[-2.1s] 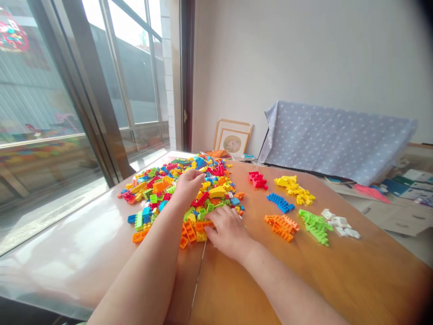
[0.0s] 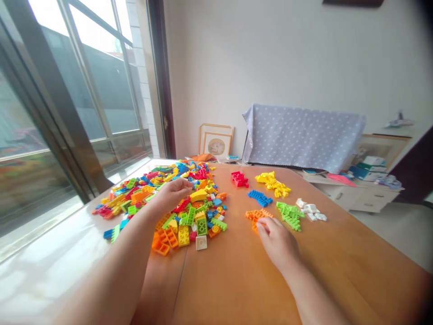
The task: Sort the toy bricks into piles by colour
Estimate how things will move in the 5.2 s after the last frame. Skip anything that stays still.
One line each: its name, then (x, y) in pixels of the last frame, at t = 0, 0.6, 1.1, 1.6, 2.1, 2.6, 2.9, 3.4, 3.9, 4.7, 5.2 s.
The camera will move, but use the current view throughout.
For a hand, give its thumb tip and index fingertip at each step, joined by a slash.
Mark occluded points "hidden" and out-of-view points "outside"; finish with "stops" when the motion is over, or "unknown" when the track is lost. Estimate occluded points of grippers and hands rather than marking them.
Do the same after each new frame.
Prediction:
orange rectangular brick: (170, 237) (170, 237) (175, 242) (180, 246) (210, 257) (237, 231) (240, 231) (244, 231) (249, 222) (253, 228) (247, 230)
orange rectangular brick: (161, 246) (161, 246) (152, 248) (176, 269) (215, 285) (245, 243) (247, 243) (251, 238) (264, 223) (282, 228) (279, 229)
left hand: (195, 192)/(193, 190) (172, 180)/(172, 182) (165, 183)/(166, 183) (175, 187)/(177, 186) (200, 199)/(203, 197) (217, 204)/(220, 205) (226, 224)/(233, 219) (239, 231)/(242, 231) (252, 219)/(250, 224) (254, 236)/(250, 241) (248, 233)/(242, 236)
right hand: (261, 225)/(259, 224) (188, 259)/(182, 246) (149, 255)/(161, 238) (173, 271)/(179, 261) (211, 288)/(209, 275) (245, 247)/(240, 235) (249, 250)/(252, 242) (254, 240)/(254, 241) (272, 221)/(267, 224) (275, 227)/(278, 228) (278, 228)/(281, 222)

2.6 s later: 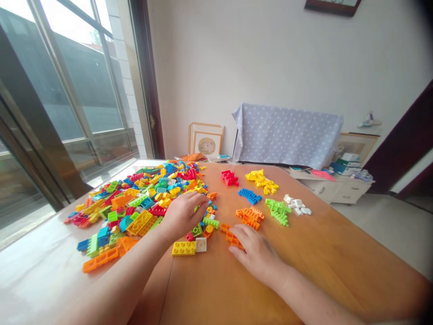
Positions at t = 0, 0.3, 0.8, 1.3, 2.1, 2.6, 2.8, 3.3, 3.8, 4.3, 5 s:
orange rectangular brick: (227, 230) (230, 231) (234, 230) (238, 220) (243, 227) (237, 229) (234, 230) (241, 224) (246, 222) (248, 224) (246, 226)
orange rectangular brick: (235, 242) (238, 242) (242, 237) (253, 221) (271, 225) (269, 226) (268, 226) (268, 226) (263, 224) stops
left hand: (206, 205)/(209, 205) (215, 225)/(223, 219) (229, 231)/(232, 230) (241, 218)/(239, 223) (244, 234)/(240, 240) (238, 232)/(232, 235) (237, 234)/(234, 229) (238, 237)/(237, 238) (243, 234)/(242, 237) (244, 235)/(244, 237) (235, 231)/(234, 235)
right hand: (235, 246)/(230, 235) (239, 249)/(242, 241) (244, 239)/(244, 240) (261, 218)/(256, 221) (264, 224)/(267, 225) (268, 225)/(270, 219) (270, 223)/(271, 218) (260, 231)/(267, 216) (259, 229)/(264, 214) (267, 225)/(266, 216) (276, 223)/(271, 217)

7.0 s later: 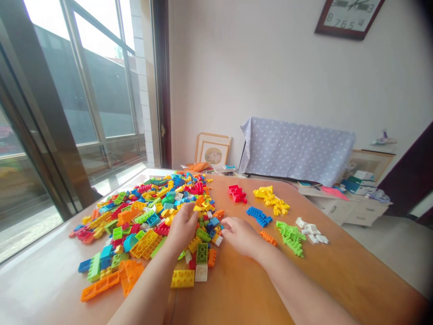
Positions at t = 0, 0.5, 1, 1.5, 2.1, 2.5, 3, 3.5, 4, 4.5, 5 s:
left hand: (198, 212)/(198, 206) (195, 210)/(193, 203) (198, 210)/(196, 205) (196, 208)/(195, 205) (199, 211)/(201, 211) stops
right hand: (225, 232)/(221, 230) (228, 214)/(225, 210) (233, 205)/(233, 199) (231, 197)/(235, 196) (209, 189)/(209, 190) (212, 205)/(212, 206) unknown

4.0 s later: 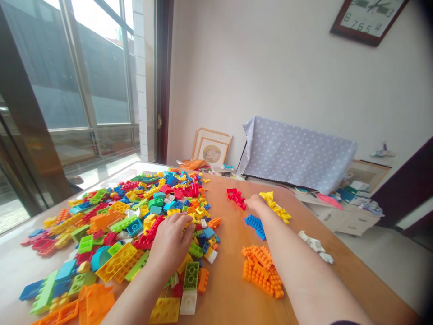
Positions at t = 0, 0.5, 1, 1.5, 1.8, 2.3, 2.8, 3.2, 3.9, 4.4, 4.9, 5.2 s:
small orange brick: (214, 223) (214, 223) (214, 223) (214, 223) (214, 223) (214, 223) (221, 216) (252, 239) (262, 264) hidden hidden hidden
left hand: (194, 224)/(194, 222) (194, 224)/(195, 223) (194, 224)/(195, 223) (193, 225)/(194, 223) (190, 223)/(194, 220) (184, 224)/(189, 219) (188, 226)/(189, 219) (189, 224)/(189, 219) (191, 226)/(190, 221) (188, 230)/(193, 225) (193, 246)/(197, 246) (197, 233)/(196, 237)

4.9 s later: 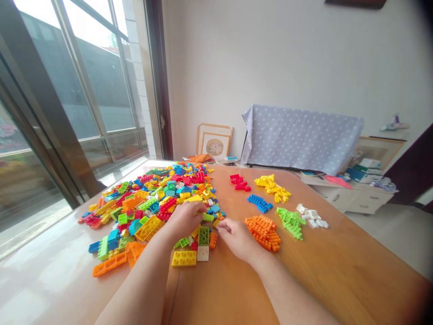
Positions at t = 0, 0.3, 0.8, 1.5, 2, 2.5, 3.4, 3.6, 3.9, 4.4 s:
flat lime green brick: (208, 218) (208, 218) (208, 218) (250, 202) (292, 227) (293, 231) stops
left hand: (202, 215)/(206, 216) (204, 205)/(203, 210) (211, 207)/(205, 215) (218, 205)/(213, 207) (208, 203)/(204, 205) (208, 202)/(204, 205) (199, 209)/(197, 201) (196, 208)/(193, 199) (187, 205)/(190, 199) (201, 209)/(204, 208)
right hand: (220, 229)/(217, 229) (221, 227)/(218, 227) (220, 228)/(217, 220) (254, 210)/(252, 205) (296, 225)/(296, 220) (297, 225)/(297, 220) (250, 226)/(247, 228) (234, 233)/(230, 233) (222, 228)/(219, 229) (229, 223)/(223, 221)

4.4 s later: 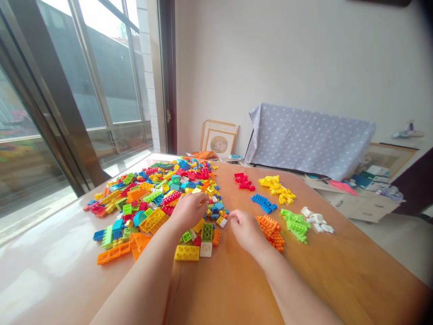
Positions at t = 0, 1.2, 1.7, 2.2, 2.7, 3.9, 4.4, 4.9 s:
small lime green brick: hidden (214, 211) (209, 209) (207, 208) (214, 203) hidden (312, 233) (311, 234)
small lime green brick: hidden (206, 209) hidden hidden hidden (258, 209) (264, 217) (261, 220)
left hand: (206, 205)/(209, 203) (197, 209)/(201, 209) (201, 210)/(207, 210) (201, 208)/(208, 201) (211, 196)/(212, 195) (259, 207)/(254, 211) (270, 218)/(262, 217) (267, 222)/(260, 219)
right hand: (233, 221)/(227, 218) (214, 216)/(212, 209) (208, 212)/(210, 207) (205, 212)/(209, 205) (211, 208)/(210, 198) (322, 224)/(318, 223) (312, 236)/(312, 227) unknown

